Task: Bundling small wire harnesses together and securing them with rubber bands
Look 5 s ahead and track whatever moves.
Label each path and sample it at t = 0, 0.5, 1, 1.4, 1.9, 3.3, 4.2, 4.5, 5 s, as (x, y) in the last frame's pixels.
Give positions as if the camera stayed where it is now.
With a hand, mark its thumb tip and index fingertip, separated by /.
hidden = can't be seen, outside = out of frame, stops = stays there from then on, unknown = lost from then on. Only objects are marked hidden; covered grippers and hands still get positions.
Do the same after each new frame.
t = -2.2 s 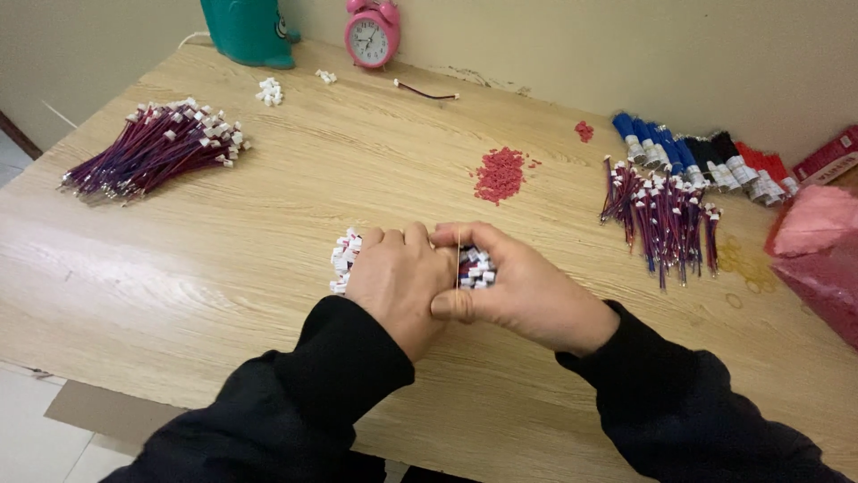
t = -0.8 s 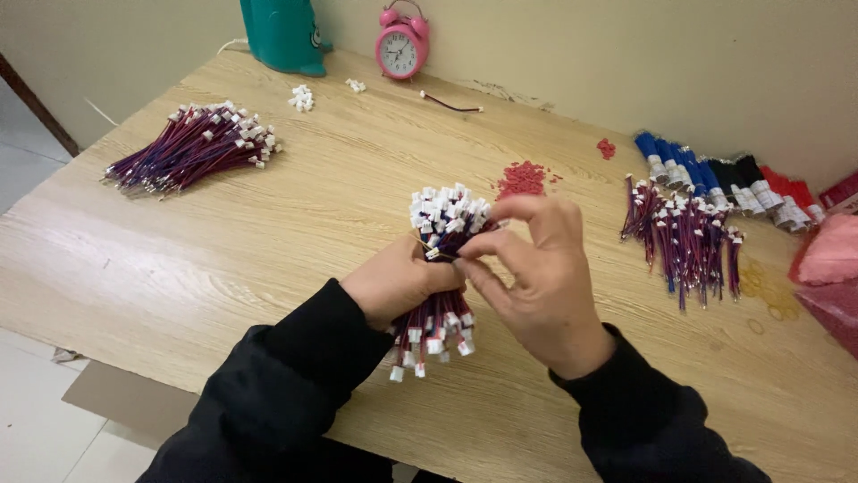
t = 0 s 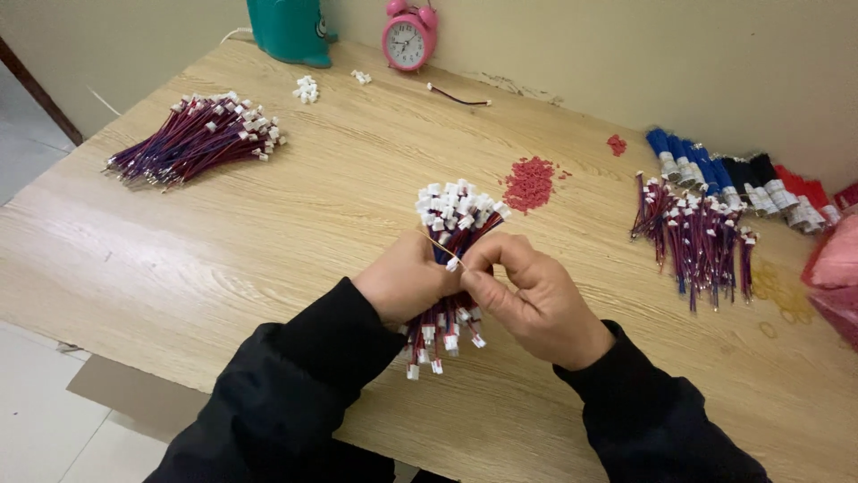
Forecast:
wire bundle with white connectors at both ends: (450, 268) (454, 269) (455, 267) (451, 275) (452, 273) (517, 288) (498, 298) (496, 293) (510, 293)
yellow rubber band: (445, 250) (454, 244) (456, 249) (449, 255) (444, 249) (521, 266) (510, 288) stops
left hand: (474, 284)/(482, 260) (479, 278)/(478, 248) (493, 296)/(492, 255) (476, 289)/(469, 292) (471, 266)/(460, 242) (522, 284)/(524, 301) (494, 273)/(495, 214) (483, 247)/(469, 192) (504, 287)/(472, 203)
right hand: (468, 277)/(467, 282) (459, 260)/(476, 262) (466, 264)/(483, 275) (458, 238)/(453, 233) (458, 250)/(465, 244) (542, 209)/(547, 187) (509, 230)/(511, 205) (523, 225)/(520, 204) (541, 234)/(540, 208)

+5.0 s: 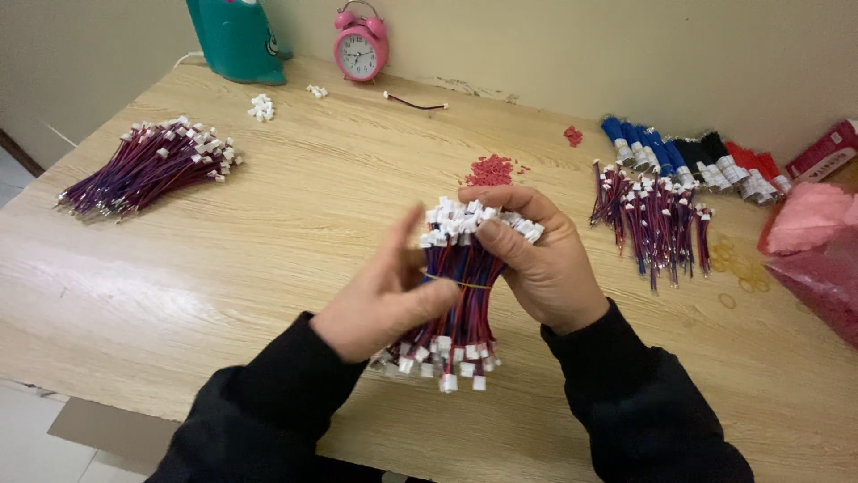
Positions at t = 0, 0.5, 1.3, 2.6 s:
wire bundle with white connectors at both ends: (463, 290) (453, 331) (402, 223) (646, 390)
left hand: (452, 285)/(425, 205) (499, 309)/(497, 297) (382, 177)/(409, 176) (600, 403)/(617, 372)
right hand: (485, 230)/(483, 204) (411, 235)/(393, 252) (612, 208)/(584, 165) (657, 443)/(629, 392)

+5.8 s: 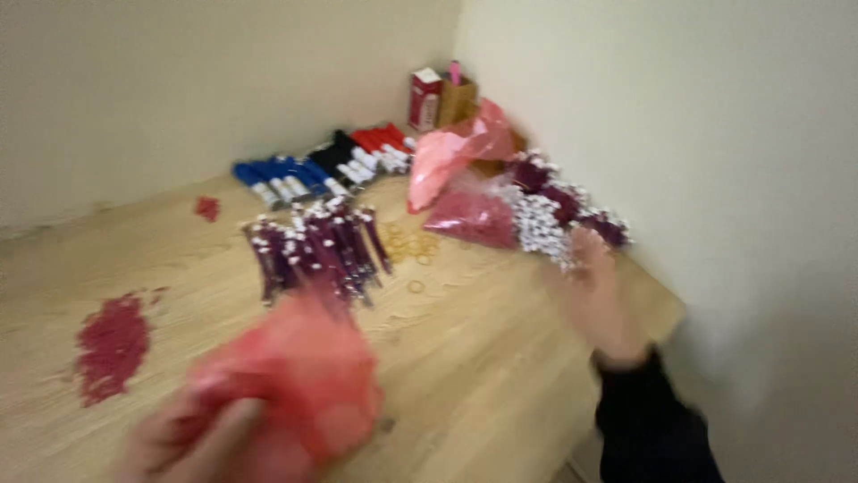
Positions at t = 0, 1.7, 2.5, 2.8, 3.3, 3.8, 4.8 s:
pink plastic bag of white connectors: (288, 389) hidden (406, 131) stops
right hand: (548, 266)/(562, 238) (342, 257)/(343, 229) outside outside (126, 476)/(112, 450) outside/(77, 477) (81, 430)/(46, 393)

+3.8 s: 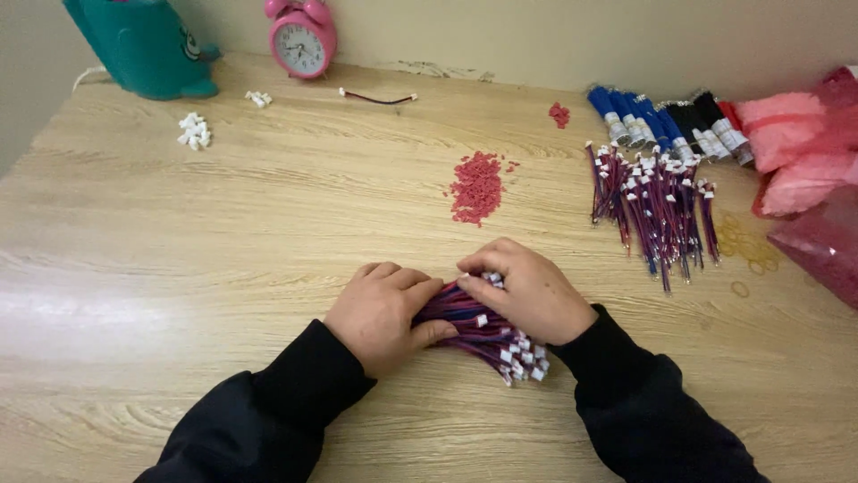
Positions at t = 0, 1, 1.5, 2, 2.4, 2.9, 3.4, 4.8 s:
wire bundle with bare metal terminals: (466, 322) (478, 338) (486, 328) (490, 332) (471, 320) stops
pile of small red pieces: (476, 186) (471, 190) (475, 163) (478, 136) (503, 150) stops
left hand: (454, 330)/(443, 284) (468, 312)/(461, 282) (471, 314)/(462, 280) (467, 315)/(462, 279) (328, 189)/(339, 172) (274, 113)/(276, 117) (338, 207)/(340, 206) unknown
right hand: (461, 281)/(459, 271) (457, 240)/(448, 202) (448, 164)/(447, 161) (467, 156)/(464, 157) (470, 235)/(460, 229) (480, 231)/(468, 226) (485, 239)/(474, 237) (837, 163)/(847, 164)

